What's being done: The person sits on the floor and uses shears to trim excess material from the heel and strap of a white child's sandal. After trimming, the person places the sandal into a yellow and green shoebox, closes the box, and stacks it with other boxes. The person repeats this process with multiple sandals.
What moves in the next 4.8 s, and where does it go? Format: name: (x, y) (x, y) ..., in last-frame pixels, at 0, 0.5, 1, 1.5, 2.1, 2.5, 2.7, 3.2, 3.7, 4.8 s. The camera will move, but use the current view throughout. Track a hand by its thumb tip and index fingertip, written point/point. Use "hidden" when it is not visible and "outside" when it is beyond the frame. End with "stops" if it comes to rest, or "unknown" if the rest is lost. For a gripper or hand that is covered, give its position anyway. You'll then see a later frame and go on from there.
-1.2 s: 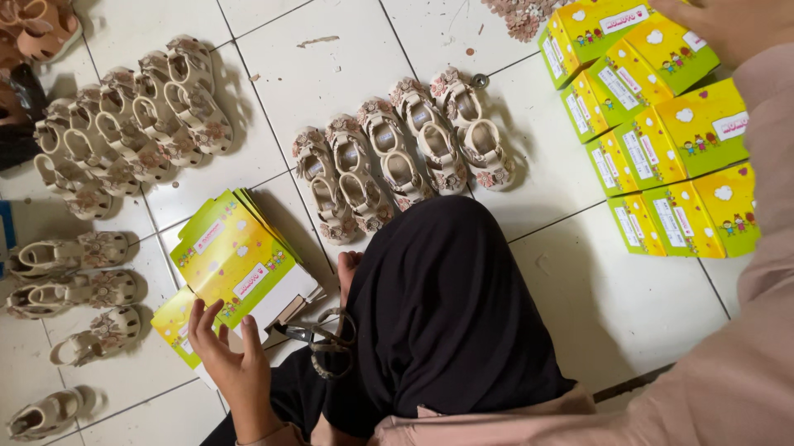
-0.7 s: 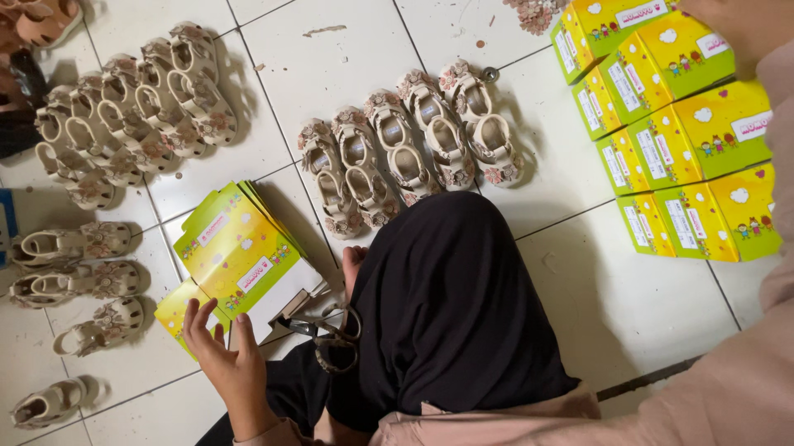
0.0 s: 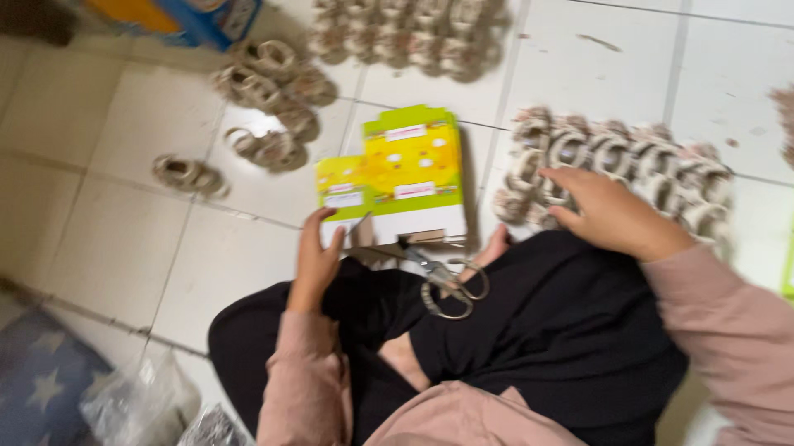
yellow and green cardboard shoebox: (409, 183) (405, 177) (418, 119) (386, 187) (397, 193) (402, 185) (399, 194) (386, 161) (403, 158) (404, 159)
white child's sandal with flowers: (266, 147) (266, 147) (266, 147) (266, 147) (266, 147) (266, 147) (266, 147) (266, 147) (266, 147) (189, 138)
left hand: (344, 226)/(332, 207) (345, 220)/(320, 201) (392, 227)/(355, 195) (367, 236)/(280, 189) (346, 202)/(325, 164) (362, 193)/(341, 169) (363, 189)/(346, 165) (340, 166)/(334, 155) (370, 171)/(336, 126) (154, 207)/(153, 201)
right hand: (553, 212)/(544, 170) (446, 208)/(458, 198) (412, 227)/(413, 192) (408, 144)/(391, 137) (416, 157)/(418, 126) (410, 144)/(414, 138) (411, 180)/(419, 156) (413, 165)/(419, 142) (377, 170)/(399, 169) (189, 162)/(162, 152)

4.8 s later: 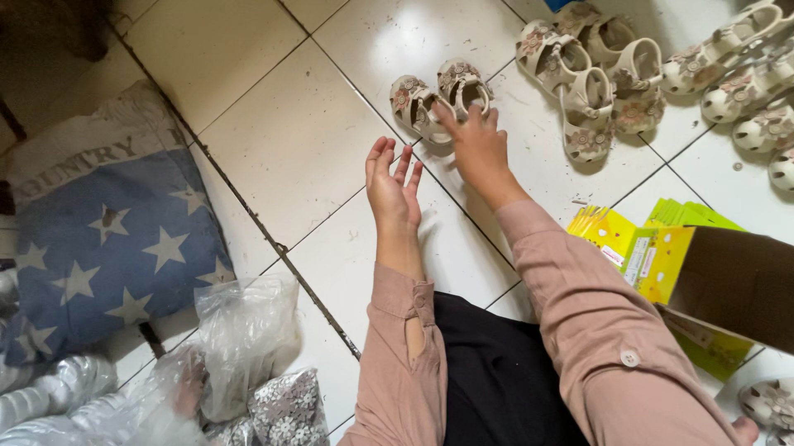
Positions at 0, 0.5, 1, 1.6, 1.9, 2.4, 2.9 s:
white child's sandal with flowers: (464, 94) (562, 173) (711, 348) outside outside (684, 322) (680, 343)
white child's sandal with flowers: (419, 108) (499, 179) (559, 254) (618, 313) (583, 319) (583, 319) hidden
left hand: (387, 152)/(384, 139) (460, 157)/(496, 149) (533, 226)/(594, 234) (626, 276)/(632, 257) (737, 332)/(745, 309) (696, 350)/(663, 281) (698, 378)/(640, 265)
right hand: (458, 130)/(442, 101) (531, 238)/(543, 226) (679, 407)/(715, 398) outside outside (682, 431)/(679, 424) outside

